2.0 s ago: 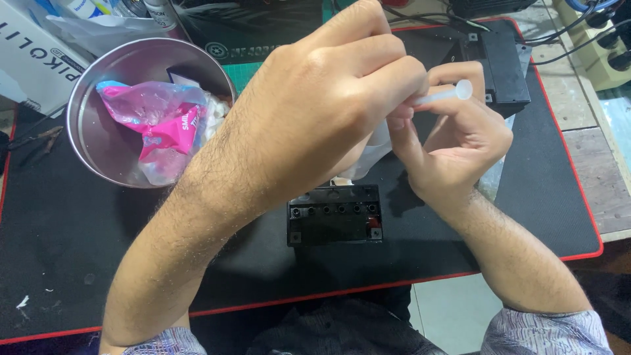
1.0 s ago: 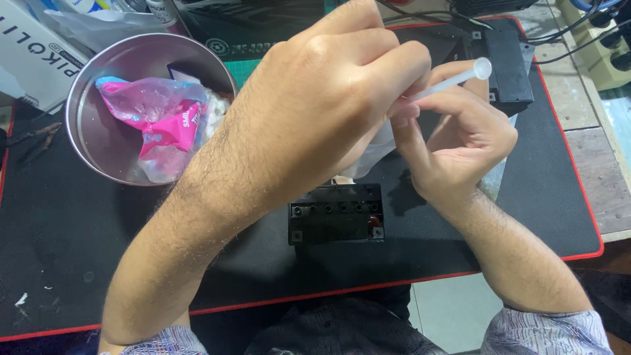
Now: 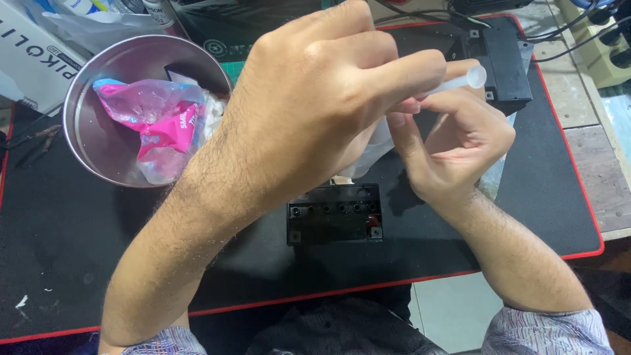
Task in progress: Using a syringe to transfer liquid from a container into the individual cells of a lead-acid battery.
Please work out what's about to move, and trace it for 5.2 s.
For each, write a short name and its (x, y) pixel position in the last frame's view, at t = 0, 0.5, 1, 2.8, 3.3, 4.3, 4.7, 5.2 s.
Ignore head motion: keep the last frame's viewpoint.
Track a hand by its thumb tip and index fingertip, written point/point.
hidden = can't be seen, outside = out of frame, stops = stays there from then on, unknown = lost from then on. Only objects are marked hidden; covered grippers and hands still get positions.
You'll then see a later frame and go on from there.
thin clear plastic syringe: (424, 95) (444, 87) (476, 76) (450, 185) (380, 204) (329, 196) stops
left hand: (416, 71)/(395, 90) (422, 127)/(387, 67) (355, 279)/(316, 200) (323, 241)/(308, 191) (319, 240)/(307, 187) stops
right hand: (392, 107)/(405, 108) (422, 99)/(425, 91) (474, 84)/(471, 75) (524, 199)/(534, 199) (398, 205)/(425, 213) (320, 189)/(374, 207) (301, 186)/(372, 200) (310, 184)/(373, 202)

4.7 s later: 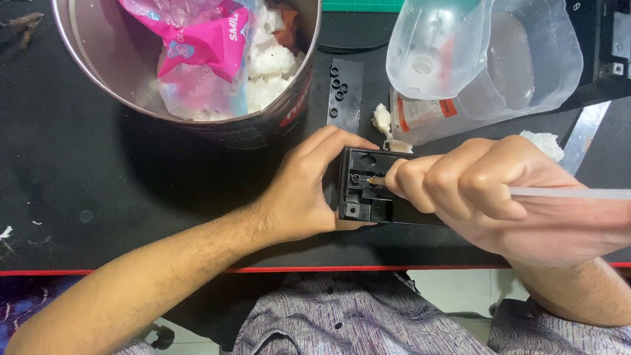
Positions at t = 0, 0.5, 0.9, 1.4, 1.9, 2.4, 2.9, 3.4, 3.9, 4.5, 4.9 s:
thin clear plastic syringe: (493, 189) (494, 187) (497, 185) (512, 187) (509, 187) (507, 184) (519, 180) (532, 178) (547, 176) (562, 177) (553, 176)

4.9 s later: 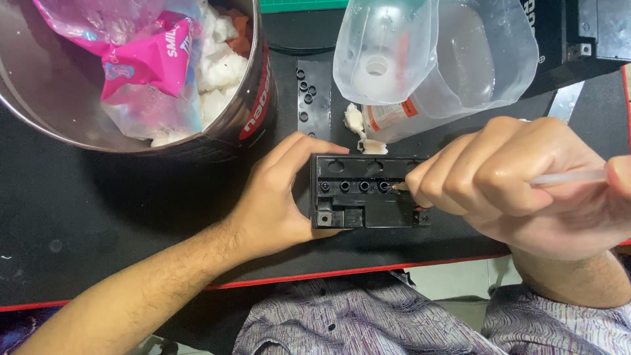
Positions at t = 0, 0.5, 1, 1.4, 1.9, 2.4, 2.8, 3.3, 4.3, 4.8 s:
thin clear plastic syringe: (503, 181) (531, 177) (530, 175) (550, 171) (540, 172) (531, 180) (467, 176) (400, 191) (389, 194) (415, 191)
left hand: (354, 217)/(343, 154) (353, 216)/(343, 156) (355, 215)/(344, 155) (354, 214)/(344, 155) (354, 213)/(344, 154) (357, 222)/(344, 154) (337, 223)/(326, 144) (336, 217)/(327, 151) (327, 238)/(314, 140) (338, 201)/(368, 177)
right hand: (603, 168)/(546, 186) (564, 188)/(583, 183) (616, 163)/(574, 179) outside/(604, 177) (615, 160)/(592, 179) (559, 186)/(604, 187) (527, 179)/(536, 185) (417, 189)/(423, 200) (398, 206)/(390, 213) (392, 187)/(410, 196)

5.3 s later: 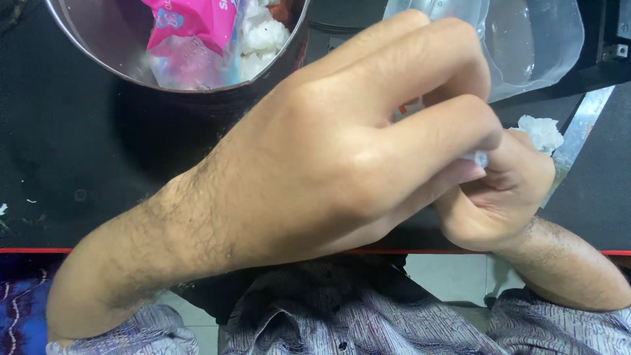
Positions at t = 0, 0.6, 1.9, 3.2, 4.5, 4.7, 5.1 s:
thin clear plastic syringe: (473, 159) (487, 157) hidden hidden hidden outside outside
left hand: (411, 98)/(440, 81) (421, 102)/(449, 89) (430, 100)/(455, 96) (422, 95)/(446, 97) (426, 86)/(450, 99) (459, 80)/(485, 99) (609, 21)/outside
right hand: (456, 165)/(458, 175) (458, 142)/(483, 169) (477, 161)/(500, 129) (470, 155)/(475, 183) unknown

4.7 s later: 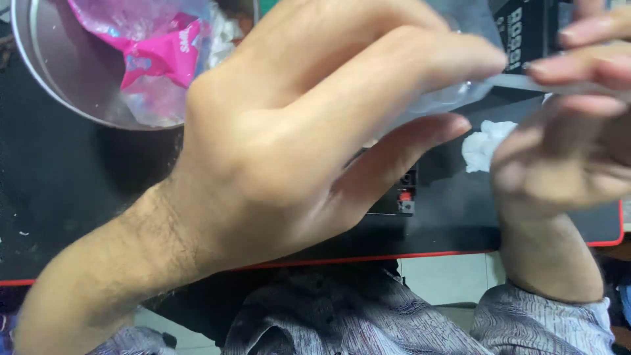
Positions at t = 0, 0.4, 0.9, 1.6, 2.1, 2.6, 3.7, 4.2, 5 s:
thin clear plastic syringe: (552, 85) (556, 93) (549, 97) (538, 102) (554, 112) (547, 123) (554, 99) (557, 80) (555, 67)
left hand: (366, 112)/(382, 130) (476, 59)/(505, 77) (532, 41)/(552, 90) (524, 47)/(569, 101) (573, 50)/(608, 100) (559, 33)/(572, 103) (534, 14)/(575, 87) (531, 4)/(580, 62) (521, 7)/(566, 66)
right hand: (574, 104)/(560, 83) (550, 88)/(524, 131) (493, 96)/(484, 115) (468, 100)/(507, 143) (497, 94)/(509, 139) (480, 79)/(484, 117) (492, 82)/(494, 122) (487, 83)/(487, 117) (470, 76)/(502, 117)

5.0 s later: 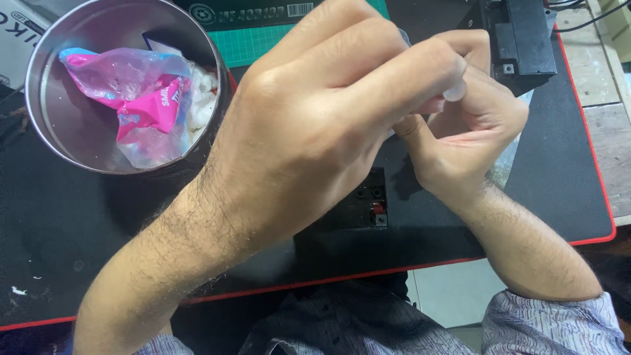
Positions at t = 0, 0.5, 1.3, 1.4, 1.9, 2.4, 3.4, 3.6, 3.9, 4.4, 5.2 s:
thin clear plastic syringe: (446, 91) (449, 103) (416, 120) (414, 119) (451, 126) (463, 117) (460, 116) (468, 114) (481, 113) (472, 91) (515, 53)
left hand: (396, 55)/(429, 94) (411, 66)/(431, 100) (439, 84)/(454, 119) (419, 82)/(447, 121) (426, 72)/(430, 119) (413, 61)/(429, 97) (415, 63)/(451, 86) (418, 68)/(456, 89) (424, 92)/(440, 96) (379, 156)/(361, 128) (329, 254)/(285, 195)
right hand: (392, 102)/(434, 130) (423, 121)/(415, 128) (412, 102)/(419, 138) (415, 106)/(416, 139) (425, 102)/(402, 123) (407, 122)/(397, 113) (401, 124)/(397, 112) (401, 131)/(398, 111) (402, 132)/(398, 111) (451, 100)/(421, 97) (560, 66)/(533, 62)

